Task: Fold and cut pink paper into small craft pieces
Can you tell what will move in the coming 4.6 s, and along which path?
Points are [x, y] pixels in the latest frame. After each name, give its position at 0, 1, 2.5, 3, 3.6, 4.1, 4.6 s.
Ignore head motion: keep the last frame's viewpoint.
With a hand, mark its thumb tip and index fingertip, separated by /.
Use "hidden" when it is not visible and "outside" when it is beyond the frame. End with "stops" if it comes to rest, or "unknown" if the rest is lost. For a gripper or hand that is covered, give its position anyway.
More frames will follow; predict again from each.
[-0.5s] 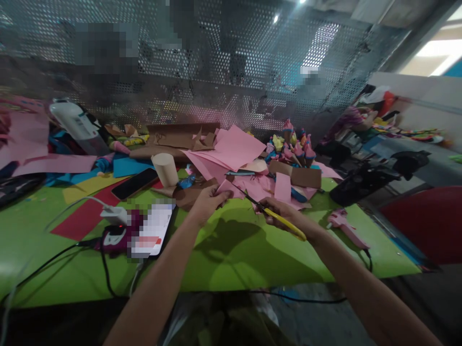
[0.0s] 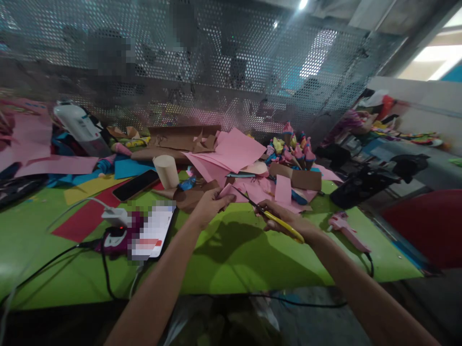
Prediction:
yellow and red handled scissors: [263, 210] [260, 212] [284, 195] [284, 195] [284, 195] [284, 195] [265, 194]
folded pink paper piece: [228, 191] [234, 197] [236, 189] [230, 191] [242, 196] [238, 197] [230, 198]
left hand: [237, 196]/[227, 202] [244, 204]/[233, 209] [237, 190]/[238, 196] [227, 187]/[227, 196] [238, 196]/[230, 204] [235, 191]/[230, 198] [226, 187]/[223, 197]
right hand: [264, 224]/[257, 214] [255, 224]/[254, 215] [242, 195]/[243, 188] [243, 198]/[246, 192] [243, 194]/[248, 196] [239, 196]/[247, 204] [267, 198]/[265, 193]

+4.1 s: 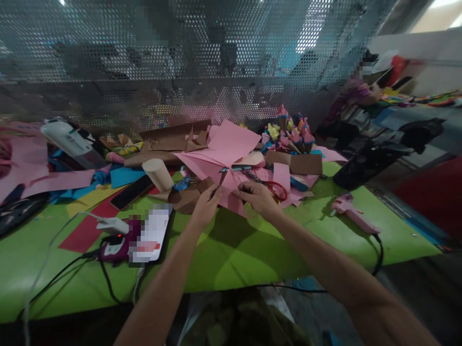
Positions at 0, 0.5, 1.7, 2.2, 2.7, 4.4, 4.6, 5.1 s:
yellow and red handled scissors: [269, 185] [260, 186] [235, 209] [233, 209] [232, 209] [235, 207] stops
folded pink paper piece: [230, 193] [223, 195] [220, 191] [221, 191] [220, 190] [220, 191] [223, 192] [224, 192]
left hand: [226, 188]/[223, 195] [217, 185]/[215, 194] [212, 182]/[211, 193] [213, 183]/[214, 190] [215, 182]/[214, 191] [215, 182]/[215, 191] [219, 184]/[217, 195] [222, 185]/[220, 195]
right hand: [230, 192]/[241, 199] [264, 190]/[262, 185] [237, 215]/[233, 208] [235, 215]/[234, 211] [233, 215]/[238, 215] [230, 213]/[233, 209] [234, 211]/[234, 207] [230, 210]/[233, 209]

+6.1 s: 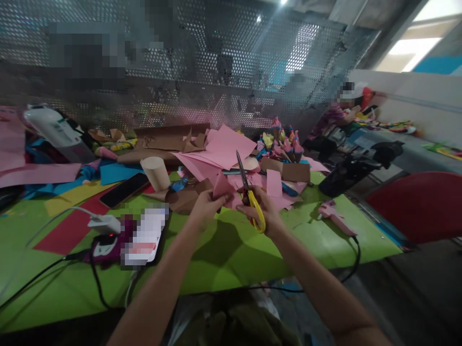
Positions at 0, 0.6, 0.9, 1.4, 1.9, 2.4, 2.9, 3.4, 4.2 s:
yellow and red handled scissors: [249, 192] [253, 212] [250, 213] [250, 212] [250, 212] [250, 212] [257, 190] [248, 205] [248, 206]
folded pink paper piece: [223, 187] [217, 183] [219, 184] [217, 182] [217, 182] [218, 183] [214, 180] [221, 185] [223, 185]
left hand: [235, 197]/[227, 200] [224, 191]/[219, 197] [225, 191]/[220, 198] [226, 191]/[220, 197] [226, 191]/[220, 197] [226, 190]/[222, 195] [223, 188]/[219, 194] [228, 194]/[226, 197] [228, 194]/[225, 199]
right hand: [235, 209]/[240, 194] [253, 221]/[244, 217] [249, 221]/[241, 219] [247, 220]/[242, 220] [244, 221]/[242, 220] [241, 221]/[242, 222] [251, 193]/[256, 190] [244, 214]/[239, 210] [237, 215]/[244, 214]

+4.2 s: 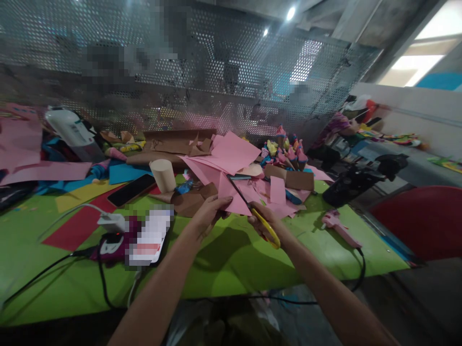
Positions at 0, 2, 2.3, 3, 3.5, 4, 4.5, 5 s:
yellow and red handled scissors: [253, 210] [268, 194] stops
folded pink paper piece: [227, 189] [226, 209] [226, 209] [216, 203] [212, 203] [219, 203] [219, 199] [224, 199]

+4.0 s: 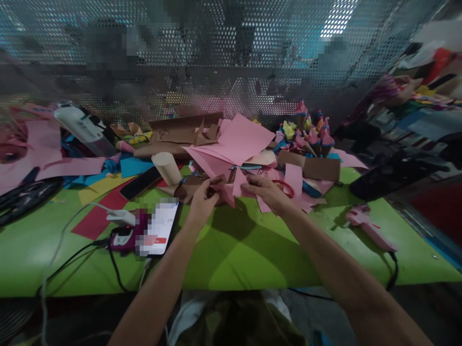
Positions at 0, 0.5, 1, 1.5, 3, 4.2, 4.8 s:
left hand: [221, 193]/[222, 181] [223, 188]/[221, 187] [222, 192]/[219, 190] [224, 189]/[225, 193] stops

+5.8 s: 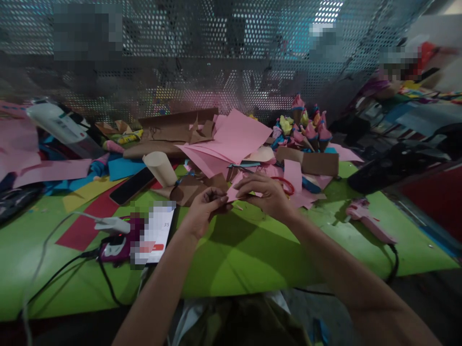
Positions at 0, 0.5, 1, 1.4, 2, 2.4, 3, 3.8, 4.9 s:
yellow and red handled scissors: [281, 185] [281, 185] [281, 185] [281, 185] [266, 183] [259, 184] [246, 184] [228, 204] [228, 203]
folded pink paper piece: [233, 192] [235, 186] [236, 188] [228, 186] [214, 177] [205, 176] stops
left hand: [230, 197]/[222, 195] [231, 196]/[226, 190] [232, 199]/[232, 203] [223, 191]/[225, 198] [213, 184]/[214, 193] [206, 181]/[206, 191] unknown
right hand: [238, 197]/[236, 198] [237, 189]/[237, 184] [235, 191]/[238, 193] [229, 195]/[239, 200] [260, 182]/[261, 182] unknown

